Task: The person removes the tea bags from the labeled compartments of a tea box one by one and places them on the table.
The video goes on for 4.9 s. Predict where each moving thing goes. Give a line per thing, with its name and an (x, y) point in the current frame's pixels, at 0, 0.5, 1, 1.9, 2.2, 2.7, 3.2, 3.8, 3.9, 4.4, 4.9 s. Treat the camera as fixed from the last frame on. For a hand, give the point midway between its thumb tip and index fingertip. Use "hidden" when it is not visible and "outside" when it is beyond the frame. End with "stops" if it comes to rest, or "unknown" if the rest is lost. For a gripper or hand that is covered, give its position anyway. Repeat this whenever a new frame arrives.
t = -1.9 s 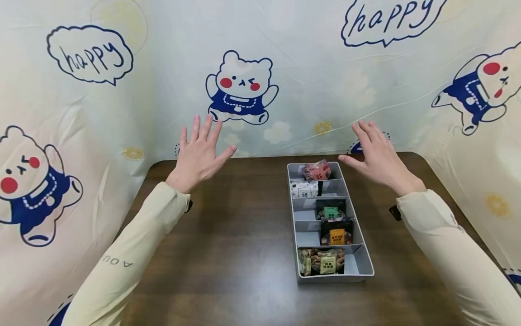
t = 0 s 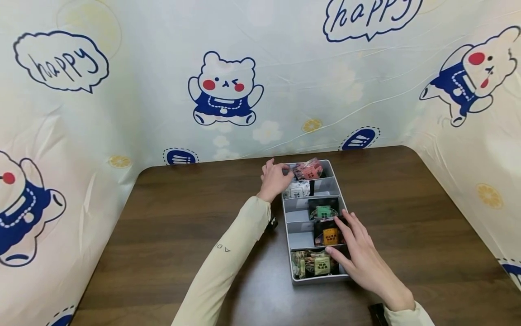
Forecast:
pink tea bag: (308, 170) (308, 170) (307, 170) (305, 171) (301, 172) (295, 168) (293, 166) (288, 160) (286, 160) (270, 163) (260, 168)
left hand: (284, 171) (290, 173) (289, 174) (283, 171) (281, 167) (276, 162) (275, 159) (267, 154) (265, 153) (250, 156) (240, 161)

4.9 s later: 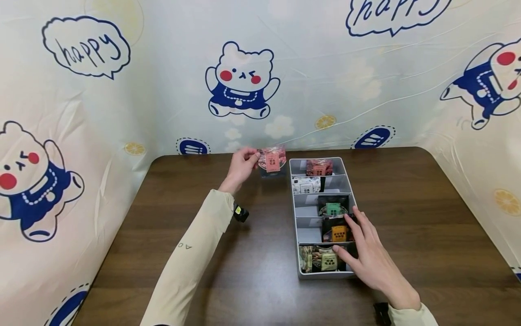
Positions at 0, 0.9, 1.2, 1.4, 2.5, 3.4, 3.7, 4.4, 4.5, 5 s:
pink tea bag: (273, 162) (271, 183) stops
left hand: (252, 154) (252, 173) (252, 176) (250, 177) (251, 179) (249, 178) (253, 174) (274, 163) (282, 161) (299, 167)

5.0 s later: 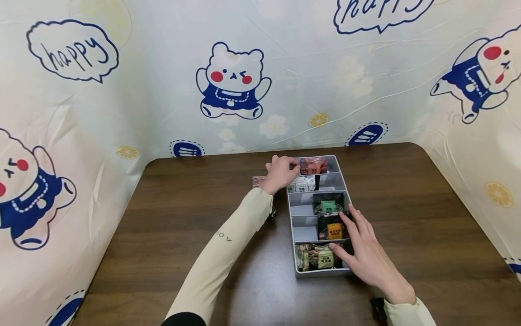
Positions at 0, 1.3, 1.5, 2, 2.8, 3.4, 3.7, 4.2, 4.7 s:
pink tea bag: (313, 167) (317, 167) (315, 167) (307, 165) (304, 162) (302, 159) (301, 158) (294, 153) (286, 153)
left hand: (293, 167) (298, 171) (297, 170) (291, 164) (287, 162) (285, 160) (284, 157) (275, 152) (268, 151)

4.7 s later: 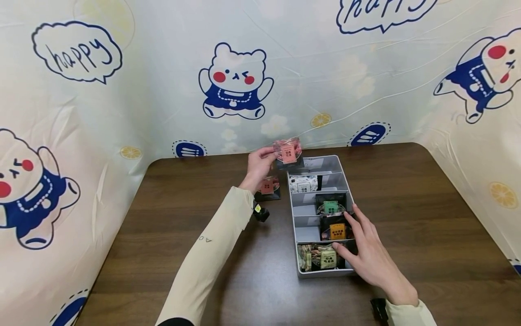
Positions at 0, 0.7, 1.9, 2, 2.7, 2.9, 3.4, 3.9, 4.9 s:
pink tea bag: (288, 153) (273, 159) (238, 173) (236, 175) (230, 184) (230, 185) stops
left hand: (270, 151) (254, 153) (219, 168) (217, 170) (212, 180) (211, 181) (211, 182) stops

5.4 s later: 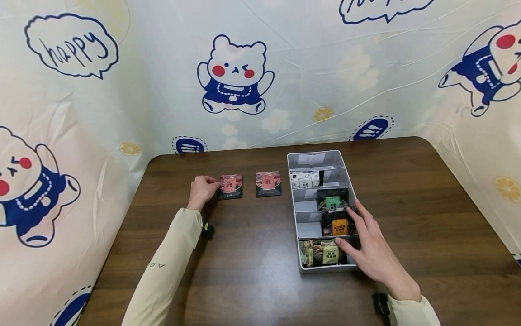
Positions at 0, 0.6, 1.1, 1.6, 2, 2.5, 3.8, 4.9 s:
left hand: (210, 183) (209, 180) (228, 174) (263, 173) (287, 173) (290, 173) (292, 170) (289, 163)

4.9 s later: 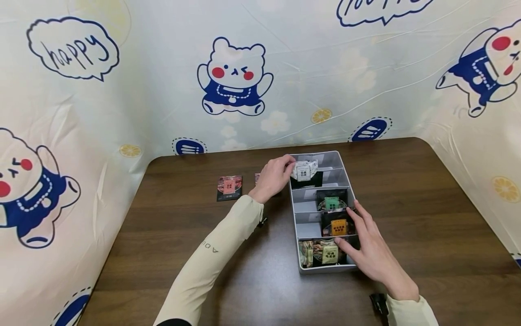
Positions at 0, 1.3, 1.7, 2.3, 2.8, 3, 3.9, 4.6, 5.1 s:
white tea bag: (305, 173) (300, 162) (289, 164) (272, 173) (260, 178) (256, 179) (215, 186) (201, 191) (199, 191)
left hand: (289, 164) (279, 159) (269, 160) (255, 165) (243, 169) (239, 169) (196, 176) (182, 182) (179, 183)

